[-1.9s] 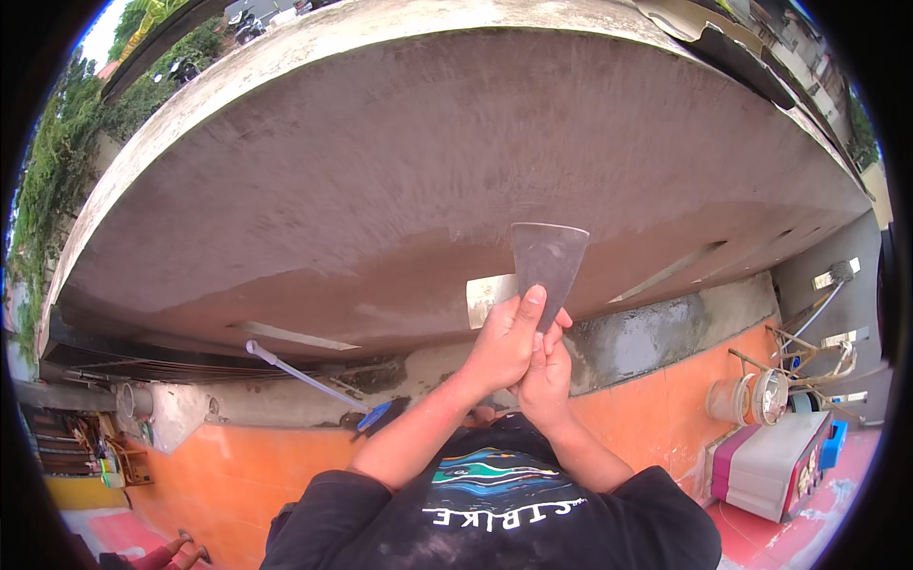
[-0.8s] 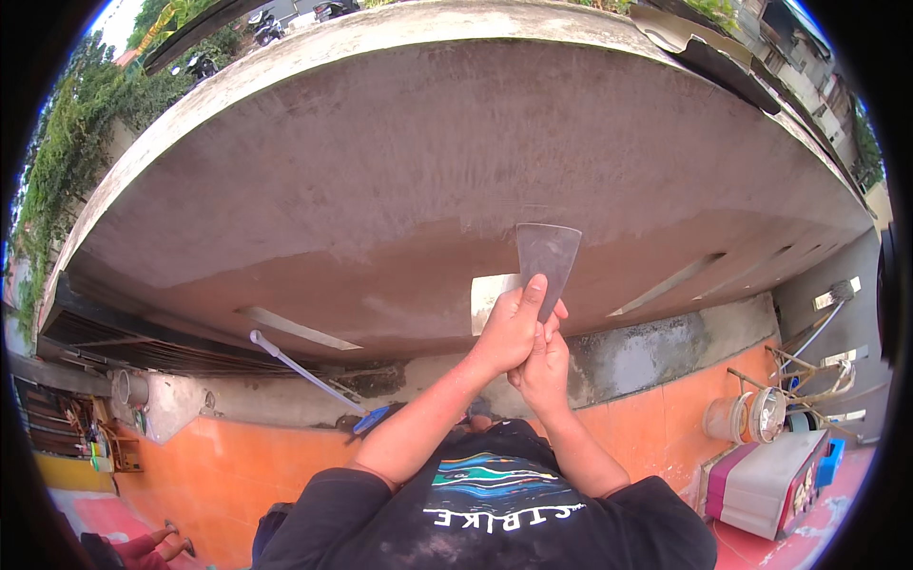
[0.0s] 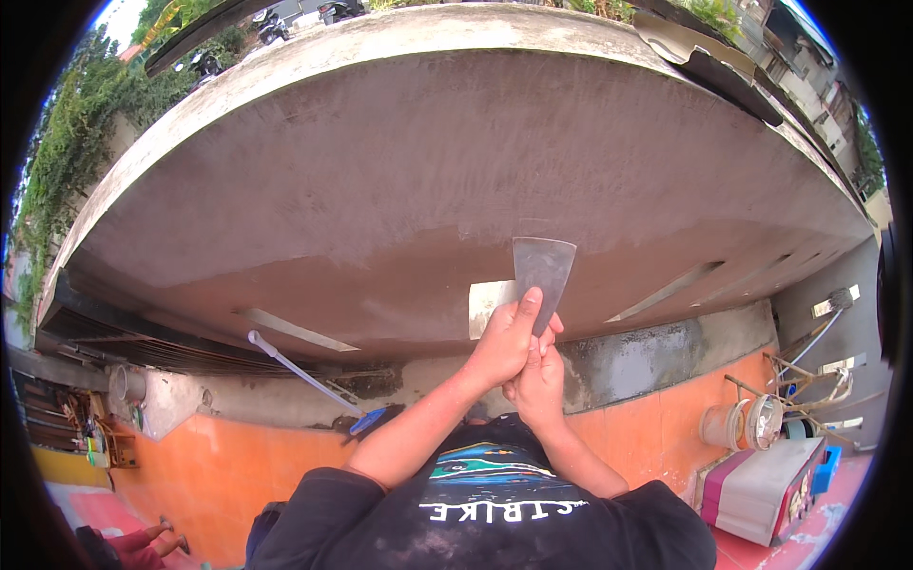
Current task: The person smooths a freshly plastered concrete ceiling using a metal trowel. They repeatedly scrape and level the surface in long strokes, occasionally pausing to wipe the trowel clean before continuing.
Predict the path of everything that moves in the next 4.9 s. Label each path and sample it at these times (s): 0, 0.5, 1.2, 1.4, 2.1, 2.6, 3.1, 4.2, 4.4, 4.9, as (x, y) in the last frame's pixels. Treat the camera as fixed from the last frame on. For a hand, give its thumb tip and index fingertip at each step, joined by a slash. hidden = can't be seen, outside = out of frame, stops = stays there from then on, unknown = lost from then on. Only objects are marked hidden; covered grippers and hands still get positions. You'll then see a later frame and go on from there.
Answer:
metal scraper with wooden handle: (541, 288) (541, 279) (545, 283) (548, 250) (559, 250) (546, 264) (533, 292) (527, 293) (536, 258) (536, 272)
left hand: (543, 274)/(561, 324) (542, 267)/(557, 317) (546, 276)/(559, 327) (538, 256)/(556, 304) (550, 250)/(568, 294) (539, 267)/(557, 311) (540, 274)/(556, 321) (531, 277)/(544, 327) (526, 265)/(545, 312) (529, 273)/(546, 319)
right hand: (533, 329)/(517, 336) (529, 317)/(520, 332) (541, 324)/(518, 335) (545, 309)/(520, 321) (549, 309)/(524, 314) (538, 318)/(515, 330) (532, 321)/(510, 333) (517, 326)/(507, 342) (521, 326)/(507, 340) (522, 320)/(503, 329)

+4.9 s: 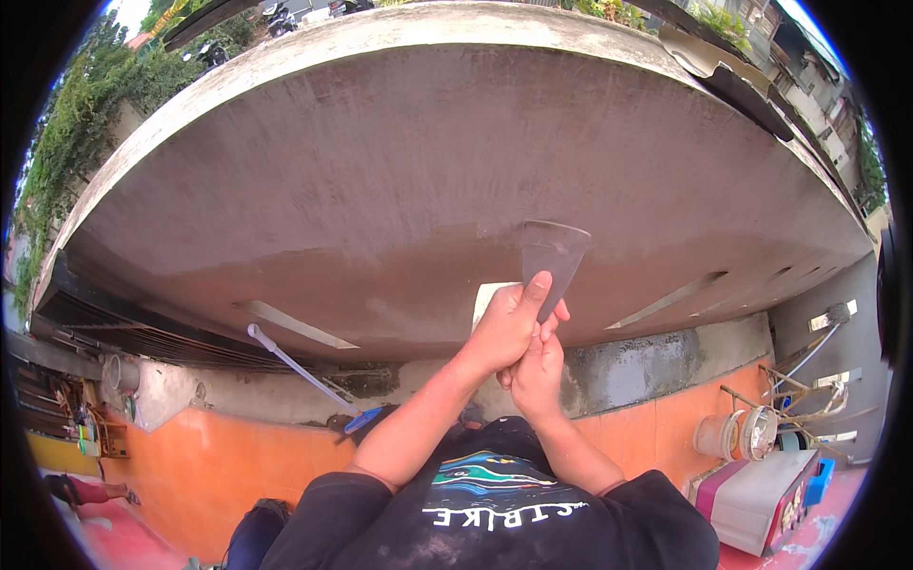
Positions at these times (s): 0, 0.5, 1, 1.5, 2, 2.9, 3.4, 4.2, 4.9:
metal scraper with wooden handle: (549, 274) (536, 294) (536, 296) (524, 290) (545, 260) (542, 247) (536, 269) (527, 296) (546, 237)
left hand: (544, 274)/(557, 321) (542, 277)/(548, 327) (533, 294)/(544, 336) (530, 278)/(540, 327) (532, 271)/(550, 316) (533, 267)/(548, 316) (529, 268)/(547, 316) (533, 285)/(542, 332) (523, 260)/(546, 309)
right hand: (533, 322)/(513, 331) (529, 331)/(513, 343) (524, 343)/(506, 352) (518, 326)/(499, 333) (528, 322)/(516, 338) (526, 322)/(513, 337) (529, 321)/(509, 334) (518, 333)/(503, 348) (526, 319)/(506, 331)

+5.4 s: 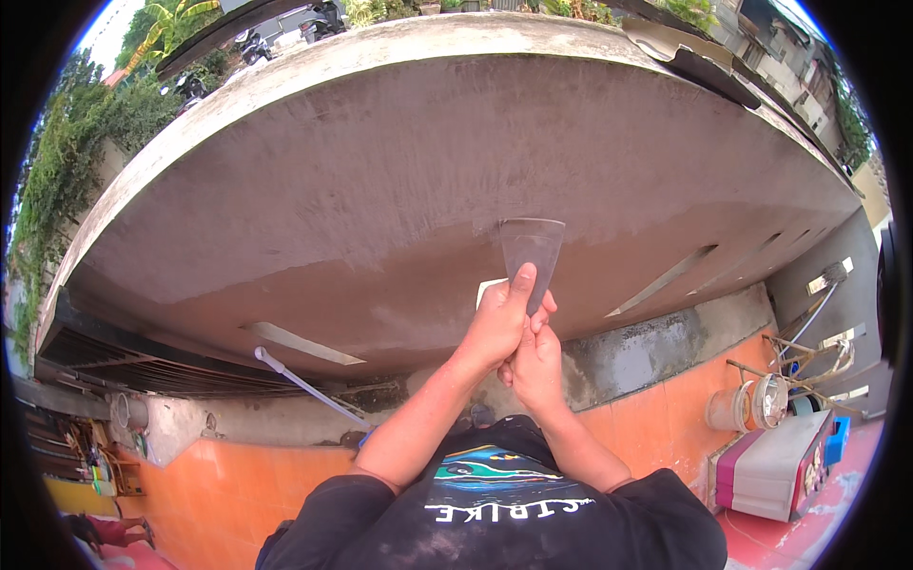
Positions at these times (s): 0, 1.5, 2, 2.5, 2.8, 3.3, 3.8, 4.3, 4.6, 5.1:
metal scraper with wooden handle: (529, 268) (523, 288) (515, 291) (518, 294) (525, 264) (516, 292) (524, 282) (542, 287) (529, 280) (534, 247)
left hand: (530, 258)/(547, 307) (522, 267)/(548, 280) (512, 271)/(540, 291) (517, 273)/(544, 297) (527, 247)/(553, 271) (521, 273)/(542, 295) (533, 255)/(550, 285) (539, 262)/(562, 283) (523, 261)/(548, 280) (528, 224)/(558, 254)
right hand: (524, 313)/(512, 331) (531, 347)/(513, 345) (520, 354)/(504, 345) (515, 356)/(504, 346) (513, 333)/(502, 323) (519, 348)/(506, 347) (517, 337)/(507, 332) (579, 361)/(568, 318) (569, 366)/(556, 322) (569, 335)/(554, 304)

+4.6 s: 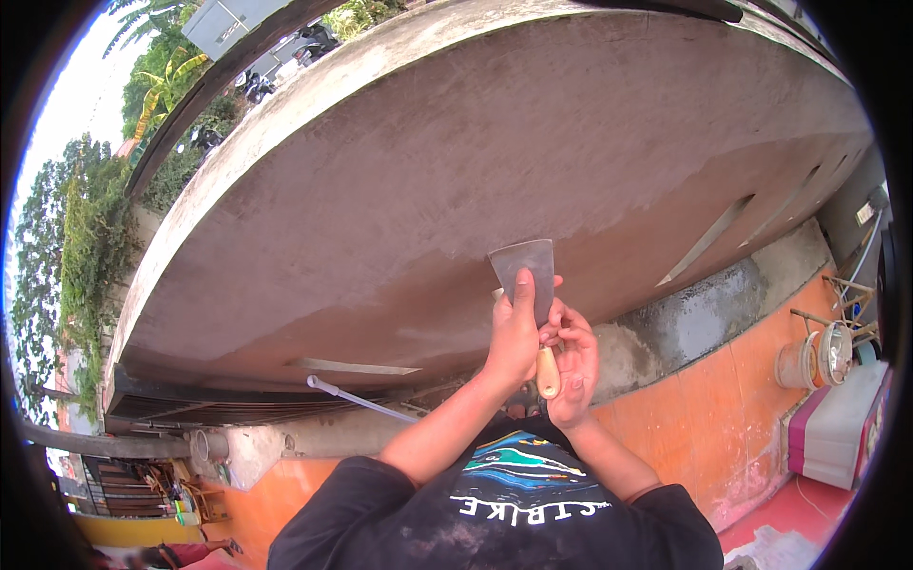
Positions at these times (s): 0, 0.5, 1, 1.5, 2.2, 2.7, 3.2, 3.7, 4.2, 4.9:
metal scraper with wooden handle: (529, 288) (520, 256) (532, 285) (533, 262) (521, 275) (529, 287) (517, 264) (515, 284) (522, 292) (525, 288)
left hand: (519, 268)/(556, 280) (502, 236)/(554, 254) (518, 268)/(560, 283) (511, 238)/(568, 263) (505, 249)/(556, 272) (511, 270)/(559, 287) (491, 243)/(553, 263) (495, 254)/(547, 277) (503, 272)/(554, 292) (506, 267)/(558, 290)
right hand: (579, 378)/(566, 329) (569, 350)/(556, 312) (576, 361)/(564, 337) (587, 359)/(569, 321) (576, 352)/(554, 323) (583, 358)/(564, 338) (590, 350)/(559, 321) (569, 343)/(547, 328) (582, 358)/(560, 345) (585, 352)/(563, 339)

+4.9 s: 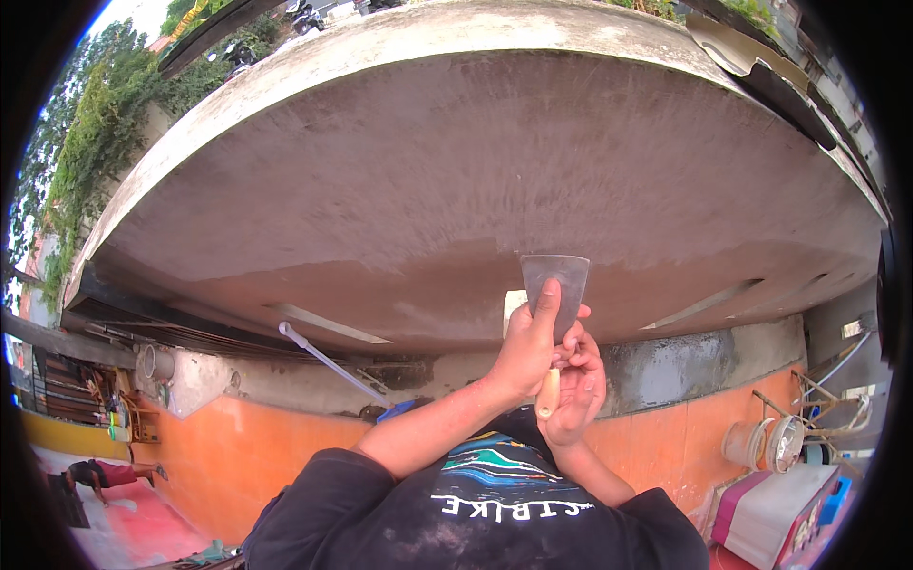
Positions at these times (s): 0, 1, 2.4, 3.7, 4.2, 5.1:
metal scraper with wooden handle: (553, 301) (569, 256) (453, 379) (349, 404) (353, 403) (337, 407)
folded sandpaper sheet: hidden hidden (649, 228) (508, 375) (516, 401) (504, 407)
left hand: (547, 276)/(581, 312) (557, 230)/(598, 276) (455, 358)/(478, 381) (388, 454)/(390, 425) (393, 458)/(393, 430) (384, 447)/(375, 423)
right hand: (593, 378)/(573, 360) (617, 354)/(589, 329) (612, 259)/(648, 222) (500, 394)/(506, 363) (506, 415)/(477, 401) (492, 413)/(463, 399)

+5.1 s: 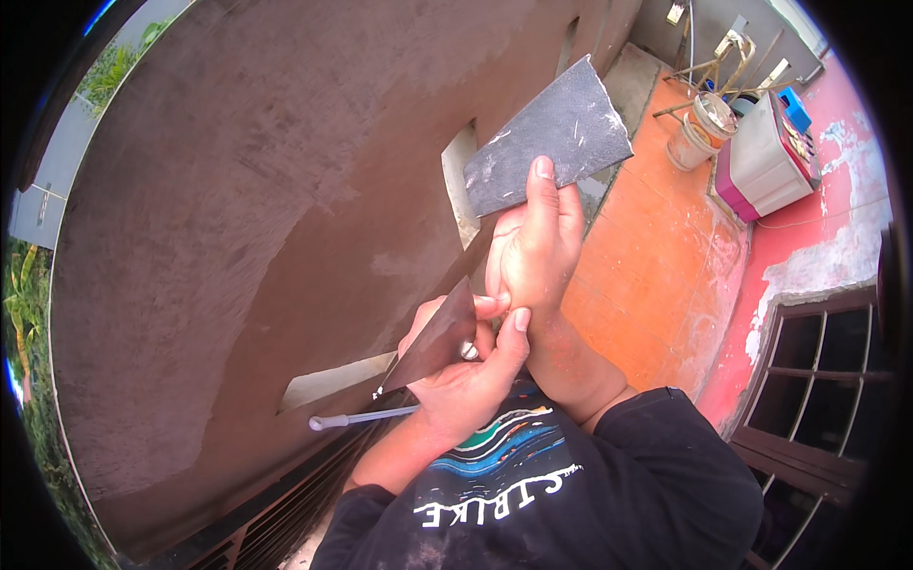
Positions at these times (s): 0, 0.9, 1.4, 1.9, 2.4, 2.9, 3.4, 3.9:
metal scraper with wooden handle: (441, 342) (428, 328) (414, 318) (420, 309) (420, 241) (414, 239) (425, 261) (417, 270)
folded sandpaper sheet: (549, 140) (507, 132) (506, 125) (515, 125) (500, 77) (487, 47) (384, 156) (390, 145)
left hand: (519, 316)/(488, 300) (516, 311)/(474, 284) (497, 293)/(461, 282) (497, 289)/(468, 277) (481, 243)/(462, 233) (460, 240)/(449, 230) (470, 264)/(461, 258) (456, 275)/(454, 271)
right hand: (549, 158)/(519, 180) (517, 148)/(495, 141) (515, 139)/(491, 165) (526, 140)/(497, 156) (496, 103)/(492, 87) (467, 111)/(464, 64) (408, 157)/(380, 122) (425, 145)/(402, 116)

